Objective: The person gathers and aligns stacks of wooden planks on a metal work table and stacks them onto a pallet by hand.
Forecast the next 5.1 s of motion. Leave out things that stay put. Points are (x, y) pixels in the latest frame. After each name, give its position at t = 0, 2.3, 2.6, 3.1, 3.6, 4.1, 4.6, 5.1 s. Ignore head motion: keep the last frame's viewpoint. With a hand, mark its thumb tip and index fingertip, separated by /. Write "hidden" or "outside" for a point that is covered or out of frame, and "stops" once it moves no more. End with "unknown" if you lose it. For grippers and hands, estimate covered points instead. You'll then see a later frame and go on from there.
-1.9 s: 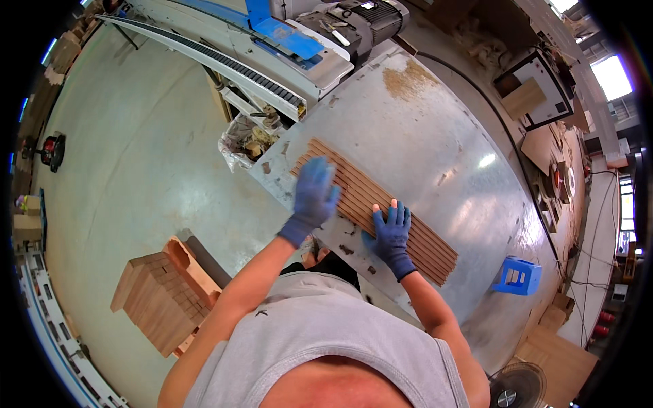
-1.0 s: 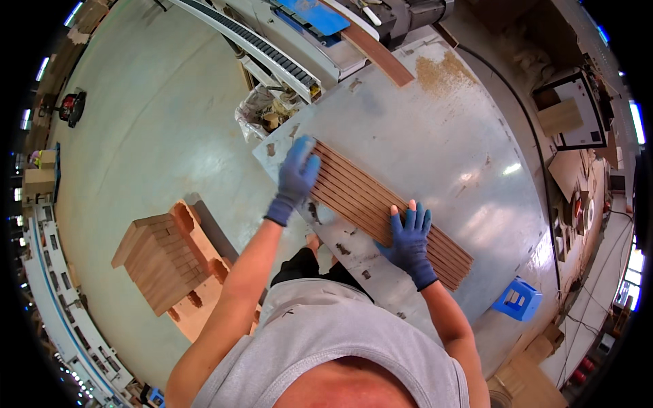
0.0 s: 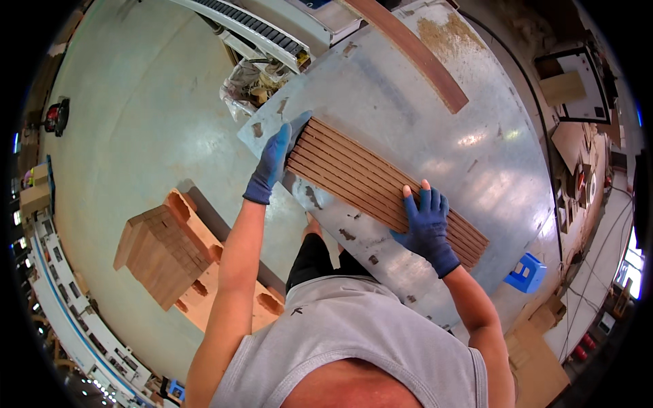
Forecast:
stack of brown wooden planks: (386, 188) (141, 255) (142, 257) (144, 254) (140, 254) stops
left hand: (290, 125)/(307, 116) (147, 266)/(149, 255) (148, 267)/(148, 259) (145, 262)/(150, 253) (139, 258)/(144, 253) (138, 264)/(140, 258) (139, 255)/(145, 253) (137, 258)/(143, 254)
right hand: (397, 228)/(410, 189) (134, 261)/(134, 245) (137, 262)/(138, 251) (140, 256)/(147, 249) (134, 258)/(140, 250) (129, 265)/(134, 261) (131, 259)/(135, 254) (131, 261)/(134, 260)

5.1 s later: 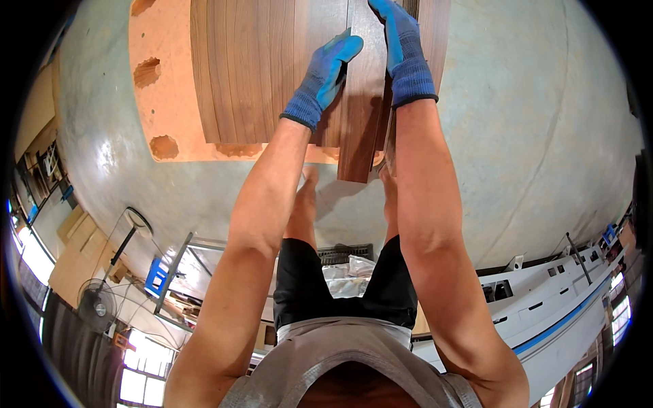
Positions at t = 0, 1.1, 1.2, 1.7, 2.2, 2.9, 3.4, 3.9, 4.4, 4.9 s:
stack of brown wooden planks: (367, 43) (384, 46) (380, 41) (389, 34) (388, 30) (393, 28) (385, 19) (358, 26) (371, 39) (371, 39)
stack of brown wooden planks: (434, 36) (434, 36) (434, 36) (434, 36) (434, 36) (434, 36) (434, 36) (414, 34) (425, 29) (425, 46)
left hand: (353, 41)/(353, 34) (381, 46)/(356, 38) (376, 44)/(351, 37) (385, 50)/(359, 39) (386, 49)/(358, 39) (387, 53)/(362, 41) (383, 56)/(361, 45) (345, 45)/(329, 39) (384, 192)/(381, 181) (372, 155)/(392, 147)
right hand: outside (385, 28)/(379, 36) (378, 26)/(376, 34) (386, 31)/(383, 35) (386, 30)/(384, 34) (389, 32)/(379, 39) (405, 54)/(416, 52) (412, 62)/(411, 54) (419, 66)/(414, 56) (421, 60)/(413, 61)

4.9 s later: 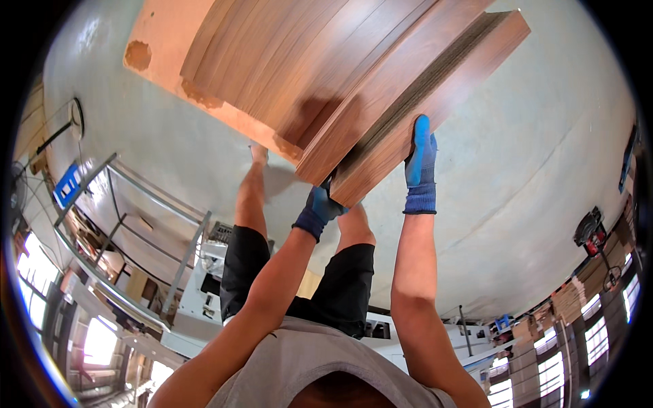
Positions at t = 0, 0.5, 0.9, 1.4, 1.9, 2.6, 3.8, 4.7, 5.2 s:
stack of brown wooden planks: (393, 73) (393, 73) (393, 73) (393, 73) (393, 73) (393, 73) (393, 73) (384, 50) (385, 50)
stack of brown wooden planks: (434, 107) (436, 109) (433, 111) (433, 111) (433, 112) (428, 103) (434, 95) (419, 76) (418, 77)
left hand: (326, 168)/(347, 171) (332, 167)/(347, 167) (331, 166)/(346, 164) (334, 168)/(348, 166) (324, 174)/(337, 169) (321, 175)/(336, 169) (296, 96)/(302, 85) (390, 69)/(379, 53) (380, 58)/(372, 52)

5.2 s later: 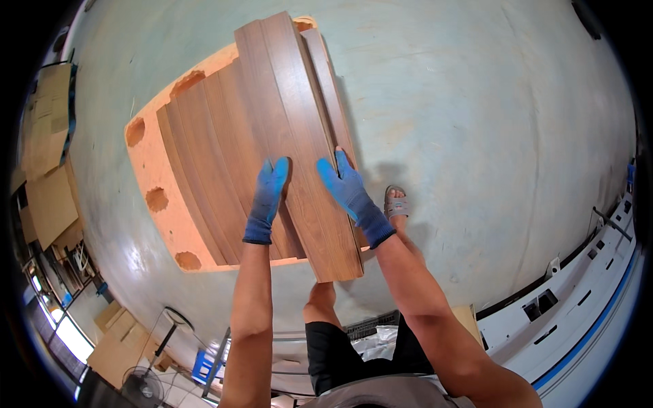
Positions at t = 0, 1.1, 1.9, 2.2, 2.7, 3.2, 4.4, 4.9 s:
stack of brown wooden planks: (286, 151) (283, 139) (292, 142) (298, 158) (302, 159) (299, 158) (300, 165) (311, 163)
stack of brown wooden planks: (313, 146) (312, 132) (318, 138) (320, 155) (324, 161) (320, 166) (304, 178) (311, 183)
left hand: (284, 165)/(283, 161) (258, 96)/(263, 94) (263, 100)/(277, 107) (299, 201)/(298, 192) (316, 213)/(319, 209) (316, 205)/(315, 201) (322, 203)/(307, 192) (279, 309)/(286, 313)
right hand: (319, 164)/(340, 148) (312, 95)/(315, 92) (313, 105)/(327, 103) (343, 199)/(347, 193) (339, 212)/(356, 194) (338, 206)/(349, 192) (347, 194)/(345, 190) (411, 269)/(416, 268)

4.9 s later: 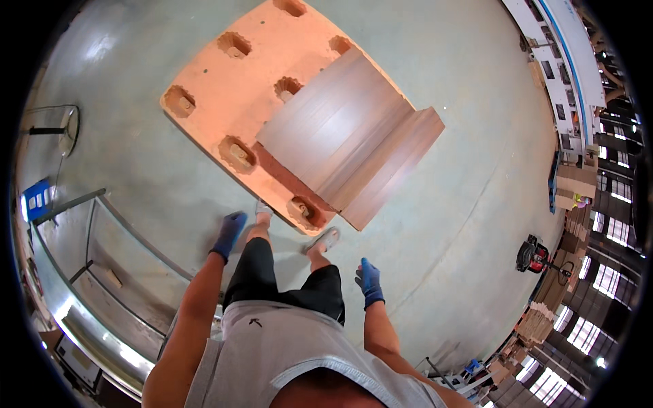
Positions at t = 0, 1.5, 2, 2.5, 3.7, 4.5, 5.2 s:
left hand: (243, 214)/(243, 222) (141, 350)/(140, 357) (140, 343)/(150, 357) (138, 345)/(154, 357) (137, 345)/(151, 356) (137, 353)/(147, 361) (137, 353)/(147, 362)
right hand: (363, 259)/(360, 262) (129, 223)/(131, 225) (90, 340)/(86, 340) (120, 379)/(121, 385) (87, 346)/(90, 354) (127, 385)/(130, 392) (134, 387)/(138, 393)

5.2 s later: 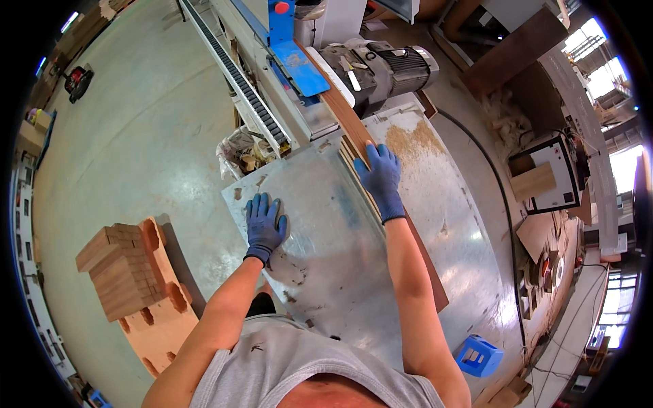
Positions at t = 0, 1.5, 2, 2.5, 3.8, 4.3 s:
stack of brown wooden planks: (396, 219) (395, 211) (381, 222) (307, 276) (332, 284) (338, 289)
left hand: (284, 218)/(277, 200) (283, 217)/(276, 199) (282, 218)/(276, 200) (226, 236)/(237, 232) (248, 211)/(261, 203) (274, 231)/(286, 219)
right hand: (360, 160)/(369, 144) (418, 221)/(420, 207) (388, 234)/(382, 222) (322, 295)/(319, 270) (332, 312)/(348, 285) (336, 320)/(355, 288)

